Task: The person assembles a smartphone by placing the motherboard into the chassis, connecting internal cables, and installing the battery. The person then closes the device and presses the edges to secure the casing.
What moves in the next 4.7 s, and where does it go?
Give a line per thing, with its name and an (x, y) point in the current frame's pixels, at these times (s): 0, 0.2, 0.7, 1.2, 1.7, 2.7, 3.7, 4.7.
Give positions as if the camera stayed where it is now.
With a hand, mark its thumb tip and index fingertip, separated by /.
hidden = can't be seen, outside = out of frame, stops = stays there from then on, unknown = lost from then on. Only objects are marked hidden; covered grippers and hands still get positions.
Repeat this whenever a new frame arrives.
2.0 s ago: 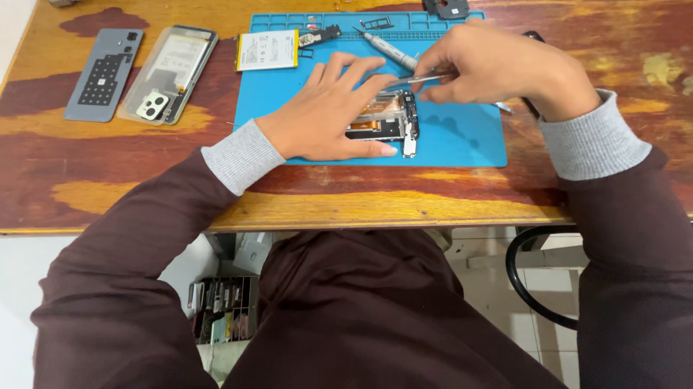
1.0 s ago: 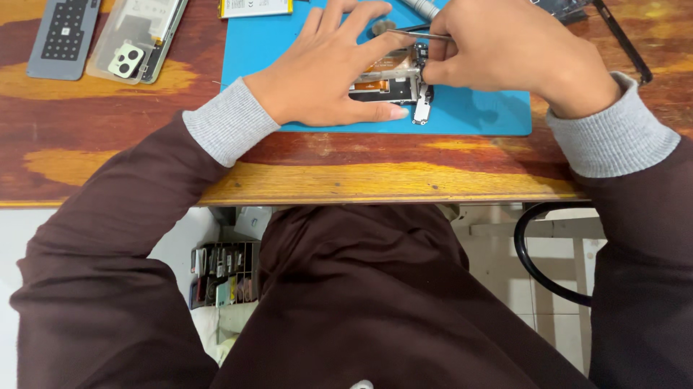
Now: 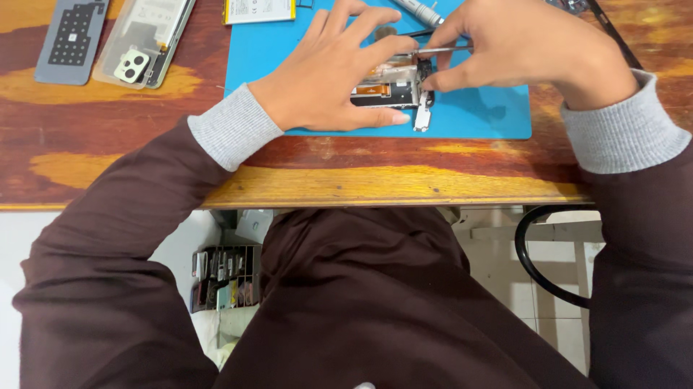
thin metal pry tool: (442, 50) (442, 50) (458, 61) (458, 51) (458, 51) (451, 55) (435, 71) (440, 54)
left hand: (394, 121)/(409, 44) (392, 123)/(412, 45) (395, 124)/(409, 53) (397, 124)/(408, 58) (396, 124)/(408, 58) (397, 123)/(407, 56) stops
right hand: (435, 89)/(430, 53) (433, 87)/(434, 39) (454, 76)/(442, 63) (449, 66)/(437, 50) (451, 60)/(438, 47) (456, 76)/(444, 53) (431, 88)/(420, 75) (444, 53)/(452, 40)

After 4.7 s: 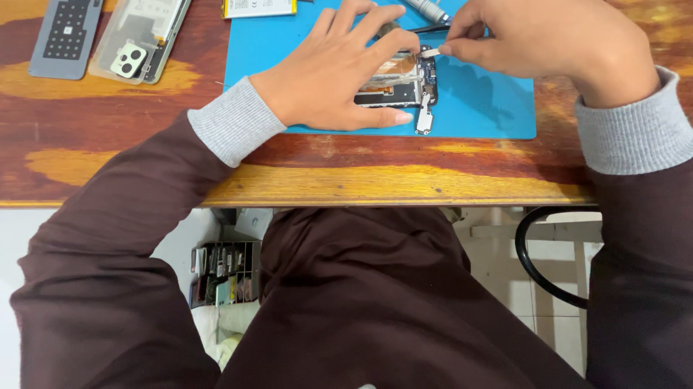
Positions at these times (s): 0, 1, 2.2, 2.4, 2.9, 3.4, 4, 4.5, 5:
thin metal pry tool: (444, 50) (456, 54) (446, 55) (441, 56) (432, 62) (428, 67) (431, 73) (450, 43) (444, 59)
right hand: (448, 48)/(456, 35) (445, 90)/(464, 47) (447, 88)/(458, 63) (444, 83)/(448, 55) (443, 77)/(436, 58) (436, 79)/(425, 67) (435, 87)/(418, 70) (451, 52)/(434, 37) (438, 82)/(451, 58)

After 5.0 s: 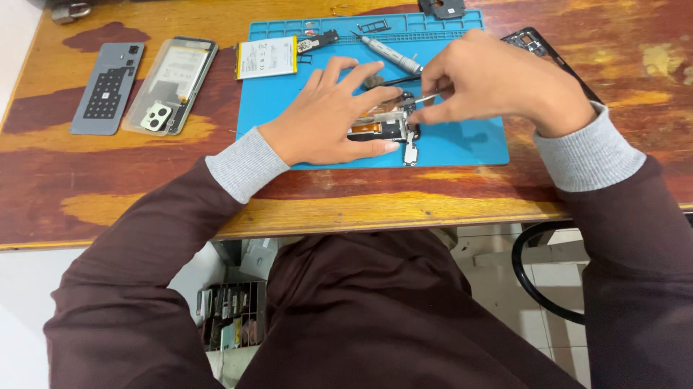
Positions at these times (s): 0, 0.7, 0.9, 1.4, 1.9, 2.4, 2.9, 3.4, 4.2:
thin metal pry tool: (428, 97) (428, 94) (427, 90) (415, 102) (411, 108) (420, 106) (454, 95) (451, 83) (453, 81)
right hand: (424, 117)/(435, 96) (428, 103)/(419, 90) (428, 100)/(418, 84) (414, 115)/(408, 107) (414, 119)/(399, 107) (418, 116)/(399, 107) (452, 114)/(424, 106) (458, 95)/(433, 84) (445, 94)/(436, 76)

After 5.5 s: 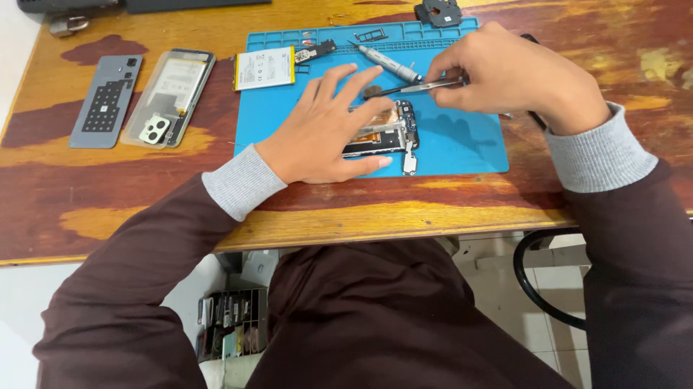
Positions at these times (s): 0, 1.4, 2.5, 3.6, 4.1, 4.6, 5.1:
thin metal pry tool: (439, 84) (434, 92) (433, 96) (432, 93) (427, 94) (421, 97) (408, 102)
left hand: (381, 163)/(386, 107) (386, 172)/(391, 100) (385, 172)/(394, 101) (385, 172)/(384, 90) (385, 171)/(382, 97) (385, 170)/(391, 99) (384, 170)/(395, 99)
right hand: (442, 95)/(432, 79) (434, 99)/(422, 89) (435, 102)/(422, 89) (432, 99)/(422, 88) (430, 99)/(416, 87) (425, 97)/(421, 87) (427, 113)/(439, 118)

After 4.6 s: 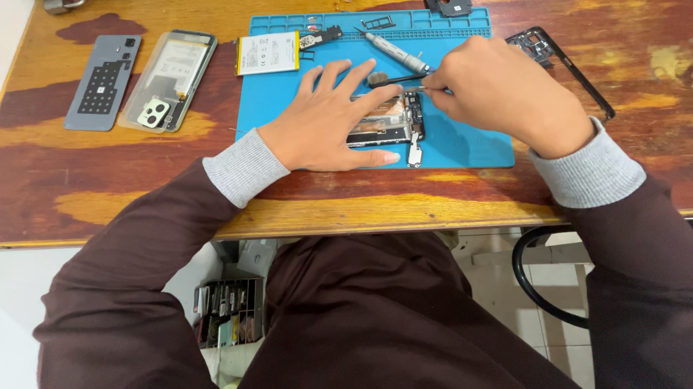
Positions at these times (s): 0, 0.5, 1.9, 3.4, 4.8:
thin metal pry tool: (427, 89) (414, 93) (414, 77) (419, 87) (431, 90)
small silver and black phone module: (415, 156) (415, 156) (415, 156) (415, 156) (436, 133)
left hand: (389, 163)/(397, 90) (387, 162)/(400, 90) (389, 162)/(388, 100) (378, 160)/(372, 142) (408, 160)/(415, 132)
right hand: (431, 89)/(427, 79) (433, 106)/(444, 111) (415, 95)/(414, 89) (438, 136)/(442, 112) (438, 120)/(425, 114)

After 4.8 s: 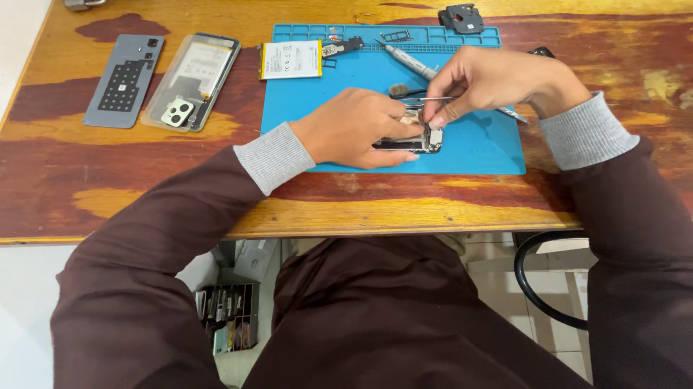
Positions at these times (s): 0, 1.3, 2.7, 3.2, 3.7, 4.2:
left hand: (409, 161)/(416, 136) (407, 164)/(428, 148) (411, 159)/(425, 146) (407, 158)/(417, 140) (408, 155)/(420, 128) (422, 154)/(416, 130)
right hand: (437, 126)/(425, 120) (427, 138)/(428, 124) (434, 148)/(450, 127) (434, 150)/(449, 125) (432, 149)/(449, 127) (440, 126)/(443, 128)

